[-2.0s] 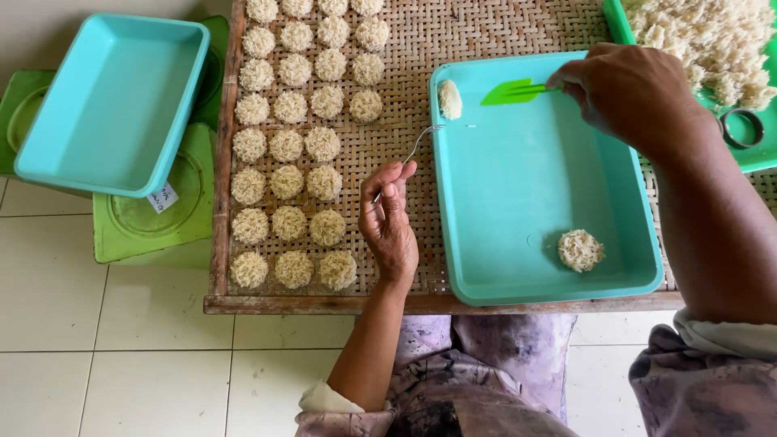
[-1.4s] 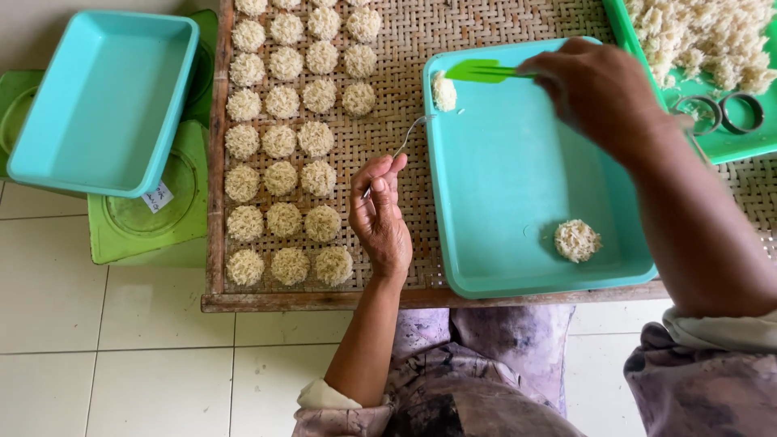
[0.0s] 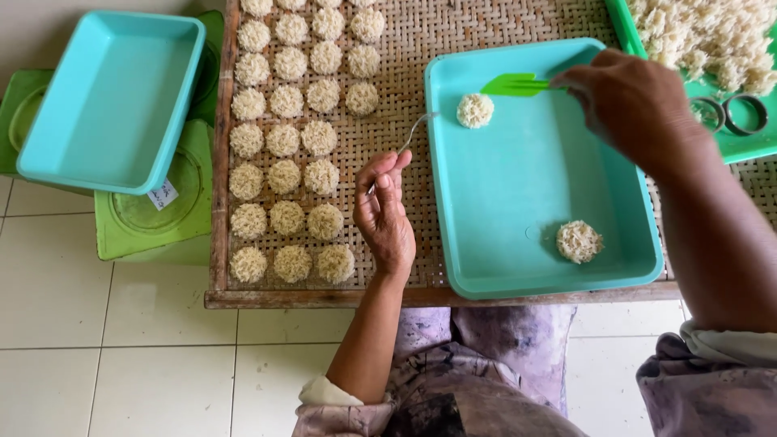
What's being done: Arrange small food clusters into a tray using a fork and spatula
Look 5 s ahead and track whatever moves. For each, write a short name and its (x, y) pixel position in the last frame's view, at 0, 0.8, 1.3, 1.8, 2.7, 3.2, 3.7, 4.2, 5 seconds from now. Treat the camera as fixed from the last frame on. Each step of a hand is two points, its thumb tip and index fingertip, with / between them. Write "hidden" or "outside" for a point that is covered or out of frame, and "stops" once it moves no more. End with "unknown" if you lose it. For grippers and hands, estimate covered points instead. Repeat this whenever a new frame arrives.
green plastic spatula: (534, 85) (564, 133) (519, 116) (496, 107) (404, 125) (408, 123) (343, 114) (638, 125) (607, 217)
metal fork: (409, 138) (412, 134) (423, 127) (302, 125) (348, 169) (305, 160) (260, 172) (400, 174) (462, 169)
round rice cluster: (475, 110) (475, 110) (459, 95) (439, 91) (354, 140) stops
round rice cluster: (579, 242) (579, 242) (579, 242) (579, 242) (579, 242) (579, 242) (579, 242) (579, 242) (533, 211)
left hand: (386, 180)/(392, 163) (394, 172)/(398, 155) (408, 168)/(412, 150) (288, 187)/(286, 162) (351, 195)/(350, 186) (309, 190)/(306, 178) (260, 208)/(257, 196) (384, 216)/(389, 207) (447, 197)/(452, 185)
right hand: (582, 86)/(558, 79) (613, 137)/(590, 132) (548, 132)/(528, 115) (531, 125)/(508, 108) (432, 120)/(413, 121) (443, 115)/(423, 105) (386, 90)/(360, 91) (700, 136)/(673, 111) (653, 223)/(637, 210)

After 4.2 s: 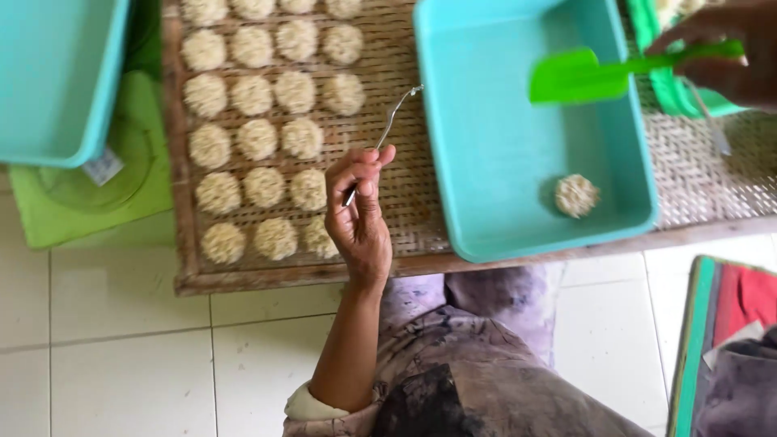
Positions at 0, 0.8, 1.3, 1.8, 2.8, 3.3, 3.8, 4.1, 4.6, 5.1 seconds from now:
green plastic spatula: (622, 70) (588, 170) (540, 165) (554, 23) (540, 30) (519, 21) (522, 29) (534, 23) outside (561, 66)
metal fork: (386, 131) (450, 123) (432, 110) (434, 111) (457, 25) (407, 43) (415, 42) (416, 43) (399, 47) (404, 54)
round rice cluster: (575, 195) (519, 167) (493, 44) stops
left hand: (370, 180)/(375, 170) (435, 156)/(440, 142) (406, 156)/(413, 140) (404, 144)/(412, 127) (429, 34)/(432, 19) (366, 71)/(377, 53) (372, 77)/(381, 54) (375, 79)/(385, 60) (361, 86)/(369, 64) (366, 90)/(375, 69)
right hand: (683, 79)/(657, 53) (634, 172)/(617, 161) (594, 154)/(568, 151) (599, 23)/(588, 25) (583, 31)/(568, 39) (560, 3)/outside (567, 20)/(545, 8) (578, 19)/(561, 9) outside (604, 55)/(589, 51)

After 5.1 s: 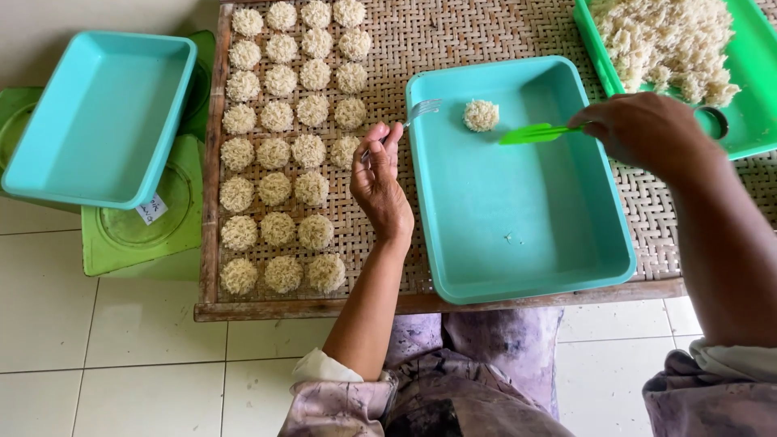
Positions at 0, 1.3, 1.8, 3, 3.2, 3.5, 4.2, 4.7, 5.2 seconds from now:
green plastic spatula: (549, 131) (547, 130) (522, 118) (389, 177) (382, 178) (384, 177) (377, 159) (348, 171) (362, 177)
metal fork: (406, 123) (428, 124) (429, 121) (258, 211) (291, 220) (318, 227) (271, 236) (262, 235) (258, 240)
round rice cluster: (481, 115) (487, 117) (471, 106) (342, 189) (340, 193) stops
left hand: (375, 150)/(383, 134) (416, 142)/(420, 131) (410, 145)/(417, 136) (233, 265)/(238, 254) (274, 261)/(284, 248) (312, 253)/(319, 244) (249, 289)/(255, 278) (246, 282)/(254, 269) (242, 289)/(250, 277)
right hand: (584, 123)/(573, 119) (595, 139)/(580, 129) (558, 131)/(543, 115) (420, 175)/(403, 167) (410, 173)/(395, 168) (411, 169)/(400, 164) (413, 148)/(400, 147) (389, 150)/(371, 157) (393, 161)/(376, 166)

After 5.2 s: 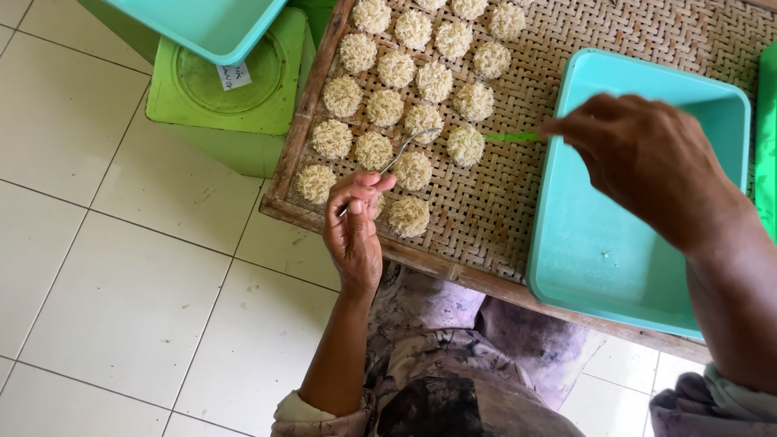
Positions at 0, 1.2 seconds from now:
green plastic spatula: (518, 136) (529, 114)
right hand: (568, 133)/(540, 131) (583, 114)/(562, 107)

